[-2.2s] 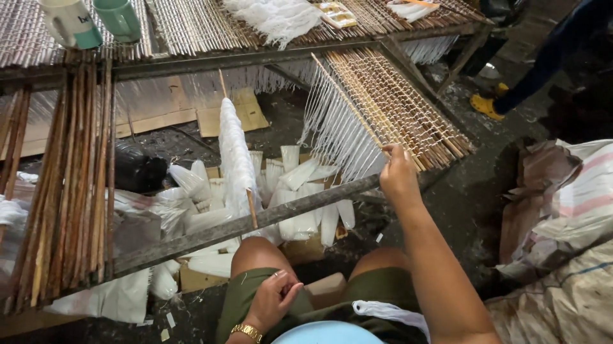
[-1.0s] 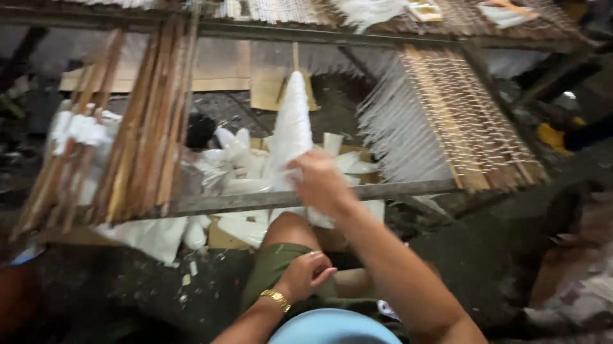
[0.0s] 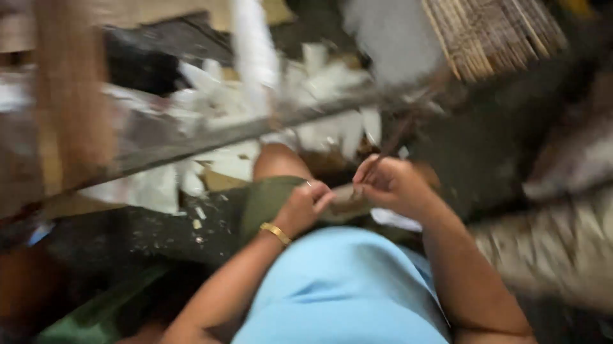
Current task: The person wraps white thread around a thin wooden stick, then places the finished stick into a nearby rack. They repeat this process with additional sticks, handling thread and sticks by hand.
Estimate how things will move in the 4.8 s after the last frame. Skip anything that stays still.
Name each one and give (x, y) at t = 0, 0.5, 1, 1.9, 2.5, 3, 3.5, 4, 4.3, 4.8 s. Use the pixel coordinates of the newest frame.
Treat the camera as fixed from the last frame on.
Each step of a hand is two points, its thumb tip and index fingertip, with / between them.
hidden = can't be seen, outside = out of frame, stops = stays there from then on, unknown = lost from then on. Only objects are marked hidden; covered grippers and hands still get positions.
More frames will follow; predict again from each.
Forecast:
long brown wooden stick: (410, 124) (504, 143) (512, 138) (466, 159) (282, 142) (324, 140) (326, 143) (315, 134) (330, 125) (337, 135)
bundle of white thread loops: (396, 220) (394, 219) (393, 215) (364, 156) (361, 179) (426, 200) (401, 183) (399, 173) (403, 186) (399, 182)
left hand: (333, 196)/(329, 198) (367, 223)/(372, 203) (369, 216)/(374, 199) (316, 128)/(318, 120) (231, 130)/(236, 110) (294, 136)/(305, 120) (387, 177)/(390, 173) (394, 179)/(399, 174) (359, 157)/(371, 162) (318, 150)/(320, 147)
right hand: (359, 194)/(358, 186) (403, 217)/(395, 214) (399, 214)/(393, 210) (485, 159)/(487, 163) (452, 198)/(449, 199) (455, 172)/(442, 157) (416, 167)/(423, 153) (405, 172)/(414, 164) (419, 162)/(423, 157) (406, 164)/(423, 162)

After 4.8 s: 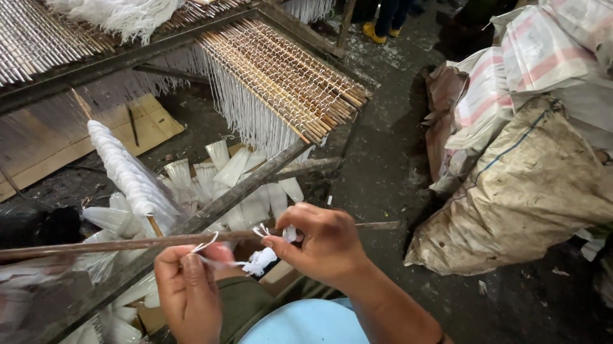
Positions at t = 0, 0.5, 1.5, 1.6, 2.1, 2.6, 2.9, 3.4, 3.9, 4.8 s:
long brown wooden stick: (196, 240) (200, 246) (150, 246) (153, 242) (192, 235) (210, 240) (193, 241) (232, 224) (255, 208) (258, 185)
bundle of white thread loops: (263, 256) (264, 259) (265, 252) (264, 251) (259, 249) (264, 255) (267, 257) (267, 251) (295, 239) (305, 225)
left hand: (190, 257)/(194, 253) (241, 259)/(240, 254) (257, 251)/(250, 227) (263, 253)/(262, 249) (234, 252)/(241, 243) (218, 248)/(208, 251) (207, 246)/(222, 253) (96, 268)/(119, 269) (129, 251)/(140, 258) (117, 266)/(152, 282)
right hand: (265, 239)/(282, 230) (262, 241)/(280, 234) (271, 231)/(271, 237) (279, 226)/(274, 231) (275, 232)/(282, 225) (280, 230)/(288, 226) (278, 232)/(282, 231) (312, 219)/(314, 216) (330, 207)/(333, 207) (342, 180)/(345, 177)

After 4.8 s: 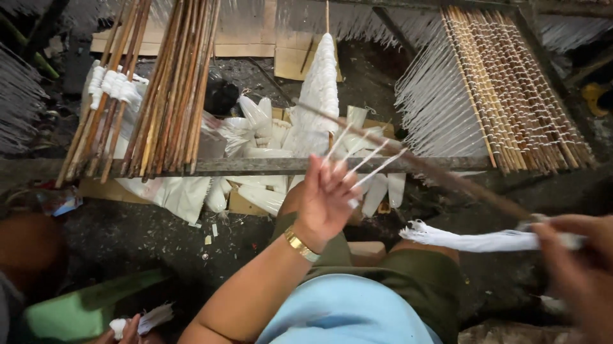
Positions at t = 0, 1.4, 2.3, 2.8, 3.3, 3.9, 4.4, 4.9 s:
long brown wooden stick: (436, 172) (382, 184) (369, 169) (373, 170) (375, 172) (380, 182) (387, 179) (408, 199)
bundle of white thread loops: (484, 240) (447, 241) (444, 244) (452, 247) (452, 246) (449, 244) (447, 247) (436, 248)
left hand: (311, 157)/(324, 187) (415, 217)/(425, 210) (450, 250)/(452, 245) (450, 242)/(453, 241) (435, 239)/(451, 238) (436, 232)/(438, 233) (437, 229)/(450, 225) (386, 200)/(388, 206)
right hand: (539, 227)/(543, 226) (481, 245)/(480, 237) (477, 243)/(473, 235) (476, 243)/(474, 232) (474, 244)/(472, 233) (472, 245)/(473, 235) (475, 246)/(474, 234) (481, 247)/(479, 234)

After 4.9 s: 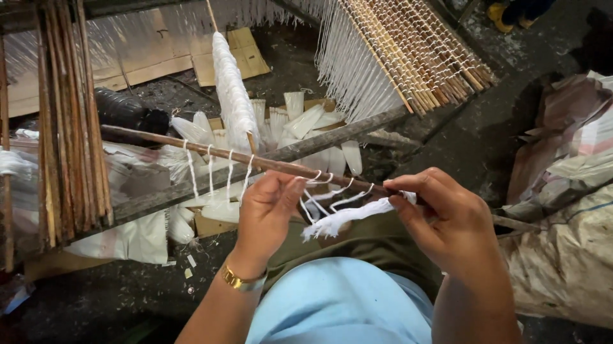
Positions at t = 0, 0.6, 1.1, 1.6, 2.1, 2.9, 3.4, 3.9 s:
long brown wooden stick: (318, 177) (303, 170) (306, 160) (360, 132) (329, 158) (260, 153) (255, 148) (254, 148)
bundle of white thread loops: (357, 214) (364, 207) (356, 198) (380, 193) (397, 191) (379, 206) (372, 210) (369, 207)
left hand: (299, 184)/(305, 189) (282, 171)/(301, 170) (257, 164)/(266, 173) (259, 177)/(274, 198) (376, 194)/(386, 173) (374, 214)/(376, 207) (347, 209)/(343, 190) (346, 191)/(355, 192)
right hand: (394, 198)/(388, 187) (380, 195)/(371, 184) (389, 186)/(381, 179) (439, 160)/(438, 144) (419, 188)/(411, 168) (421, 205)/(398, 187) (389, 199)/(401, 190) (385, 194)/(399, 190)

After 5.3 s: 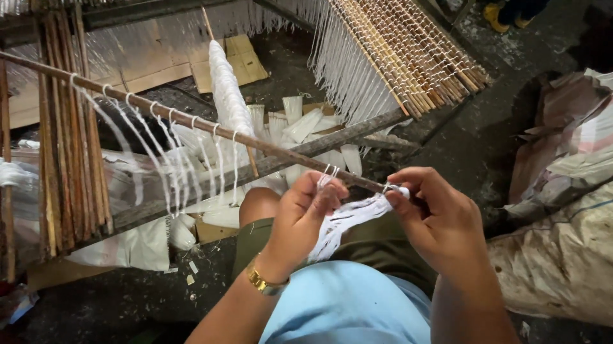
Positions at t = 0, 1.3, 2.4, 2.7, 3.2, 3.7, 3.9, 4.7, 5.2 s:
long brown wooden stick: (244, 140) (236, 146) (311, 111) (306, 121) (260, 163) (253, 156) (252, 148) (251, 144) (253, 138)
bundle of white thread loops: (352, 214) (354, 214) (408, 197) (413, 195) (382, 218) (377, 210) (369, 211) (373, 207) (376, 206)
left hand: (327, 190)/(338, 190) (300, 181)/(300, 178) (246, 191)/(263, 207) (320, 205)/(323, 210) (351, 191)/(362, 183) (370, 208)/(372, 197) (326, 197)/(331, 185) (376, 215)/(369, 195) (376, 214)/(370, 195)
right hand: (392, 195)/(394, 184) (398, 200)/(390, 184) (461, 159)/(460, 146) (450, 168)/(451, 155) (438, 193)/(415, 187) (398, 196)/(404, 186) (403, 194)/(405, 187) (393, 196)/(396, 186) (398, 195)/(400, 185)

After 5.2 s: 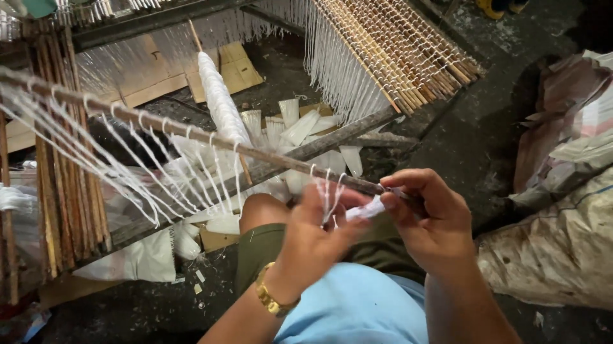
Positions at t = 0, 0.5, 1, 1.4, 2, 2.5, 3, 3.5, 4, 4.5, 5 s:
long brown wooden stick: (238, 148) (238, 156) (232, 155) (224, 156) (225, 162) (194, 144) (225, 123) (220, 121) (223, 152) (222, 141) (201, 170)
bundle of white thread loops: (364, 209) (371, 212) (361, 215) (362, 215) (355, 215) (354, 213) (368, 210) (376, 195) (359, 208) (361, 213) (364, 211)
left hand: (364, 217)/(357, 199) (348, 208)/(358, 203) (337, 201)/(339, 195) (347, 212)/(322, 157) (299, 187)/(298, 176) (239, 173)/(254, 181) (259, 186)/(277, 213) (335, 234)/(331, 237) (329, 192)/(333, 191) (350, 205)/(355, 201) (311, 186)/(327, 180)
right hand: (386, 197)/(388, 187) (401, 195)/(384, 182) (394, 194)/(395, 190) (404, 194)/(389, 187) (391, 197)/(387, 189) (385, 187)/(387, 185) (412, 165)/(415, 159) (410, 166)/(403, 154) (387, 192)/(376, 181) (379, 194)/(374, 179) (432, 196)/(419, 184)

